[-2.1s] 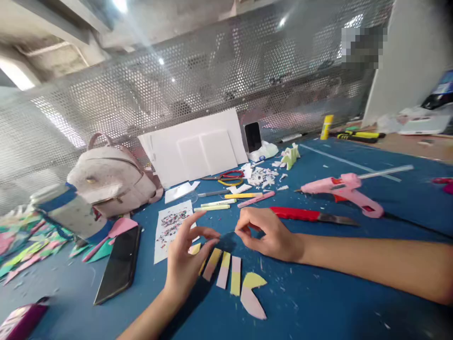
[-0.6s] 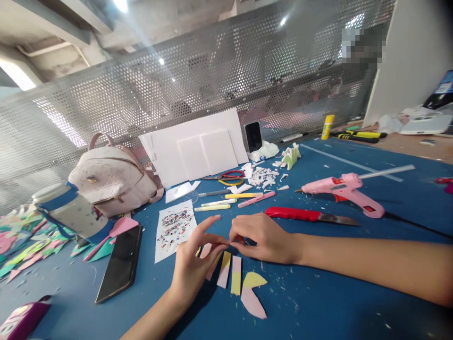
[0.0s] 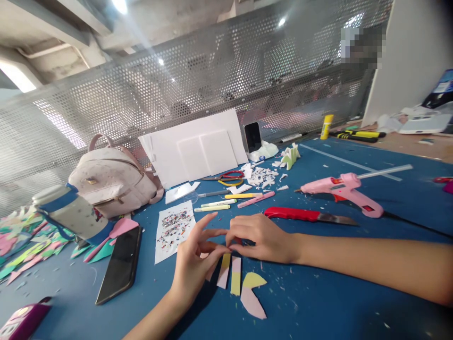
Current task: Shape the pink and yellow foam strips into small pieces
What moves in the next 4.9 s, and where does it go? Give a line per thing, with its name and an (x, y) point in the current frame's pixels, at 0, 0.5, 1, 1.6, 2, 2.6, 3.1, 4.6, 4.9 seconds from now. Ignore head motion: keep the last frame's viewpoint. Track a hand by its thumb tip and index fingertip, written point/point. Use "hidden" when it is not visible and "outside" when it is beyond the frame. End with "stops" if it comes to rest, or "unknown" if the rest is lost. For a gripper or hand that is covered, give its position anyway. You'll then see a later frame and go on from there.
left hand: (225, 246)/(214, 216) (223, 243)/(220, 220) (223, 242)/(215, 217) (221, 242)/(224, 232) (217, 246)/(232, 249) (205, 228)/(216, 226) (206, 227)/(215, 218) (208, 232)/(205, 211) (208, 233)/(202, 211)
right hand: (232, 245)/(230, 247) (234, 239)/(233, 242) (232, 246)/(228, 246) (236, 234)/(233, 234) (236, 230)/(227, 234) (230, 228)/(232, 229) (232, 219)/(234, 224) (233, 227)/(233, 228) (233, 225)/(233, 225)

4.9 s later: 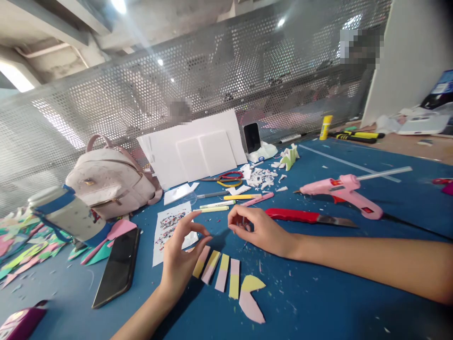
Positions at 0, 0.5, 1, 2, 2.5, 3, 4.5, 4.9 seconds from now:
thin dark wire piece: (214, 234) (215, 230) (215, 229) (224, 246) hidden hidden hidden hidden
left hand: (206, 235)/(200, 212) (211, 236)/(198, 211) (210, 234)/(194, 208) (219, 244)/(215, 226) (223, 245)/(220, 230) (224, 251)/(231, 257) (205, 226)/(205, 231) (207, 233)/(208, 235)
right hand: (231, 227)/(231, 227) (233, 223)/(235, 226) (233, 224)/(234, 227) (231, 246)/(228, 247) (229, 244)/(230, 244) (230, 235)/(227, 238) (227, 223)/(230, 228) (232, 219)/(234, 223)

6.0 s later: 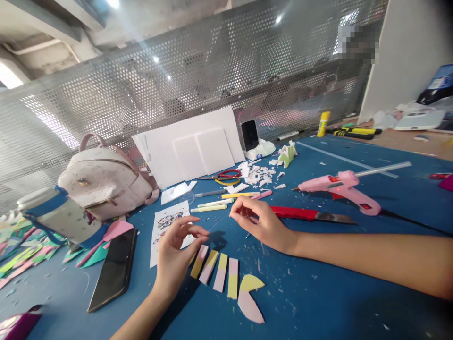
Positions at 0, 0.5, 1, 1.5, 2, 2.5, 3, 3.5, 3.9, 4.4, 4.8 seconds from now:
left hand: (206, 234)/(199, 221) (204, 234)/(198, 220) (205, 235)/(198, 215) (205, 234)/(195, 212) (204, 233)/(194, 212) (203, 232)/(194, 212) (203, 232)/(193, 213) (210, 241)/(209, 221) (216, 243)/(211, 222) (215, 243)/(205, 214) (217, 245)/(207, 215)
right hand: (233, 214)/(236, 220) (233, 215)/(237, 221) (233, 215)/(236, 221) (233, 216)/(236, 221) (234, 215)/(236, 221) (233, 217)/(236, 222) (232, 219)/(234, 224) (226, 242)/(222, 236) (228, 242)/(227, 244) (231, 242)/(231, 247) (232, 242)/(230, 248)

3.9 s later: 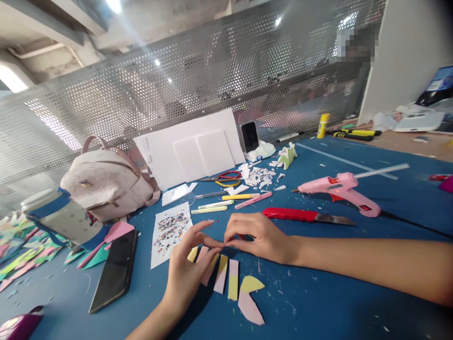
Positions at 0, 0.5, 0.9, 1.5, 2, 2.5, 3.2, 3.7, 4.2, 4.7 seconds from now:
left hand: (216, 245)/(211, 223) (216, 244)/(205, 215) (217, 246)/(207, 217) (216, 245)/(207, 217) (215, 245)/(208, 217) (215, 245)/(208, 217) (214, 247)/(211, 221) (215, 248)/(211, 222) (216, 248)/(213, 222) (219, 250)/(222, 228)

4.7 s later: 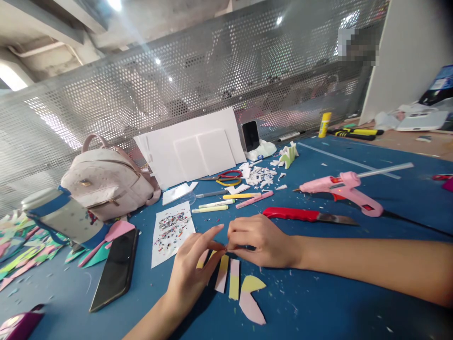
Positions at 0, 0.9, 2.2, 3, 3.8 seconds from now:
left hand: (220, 249)/(223, 227) (221, 251)/(231, 254) (213, 214)/(218, 216) (215, 216)/(216, 218) (215, 232)/(214, 227)
right hand: (230, 247)/(233, 251) (233, 224)/(232, 224) (231, 214)/(234, 218) (232, 212)/(235, 216) (233, 225)/(235, 227)

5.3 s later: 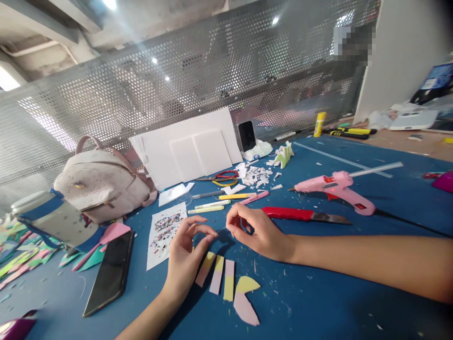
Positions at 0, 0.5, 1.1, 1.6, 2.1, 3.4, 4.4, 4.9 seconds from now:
left hand: (212, 233)/(205, 221) (212, 232)/(205, 221) (210, 231)/(204, 220) (214, 237)/(212, 227) (214, 238)/(214, 230) (214, 238)/(216, 241) (216, 241)/(219, 240) (217, 242)/(220, 242)
right hand: (229, 226)/(232, 229) (229, 226)/(232, 228) (230, 228)/(231, 230) (225, 238)/(225, 238) (223, 240)/(223, 240) (222, 237)/(222, 237) (227, 234)/(223, 237) (229, 234)/(224, 241)

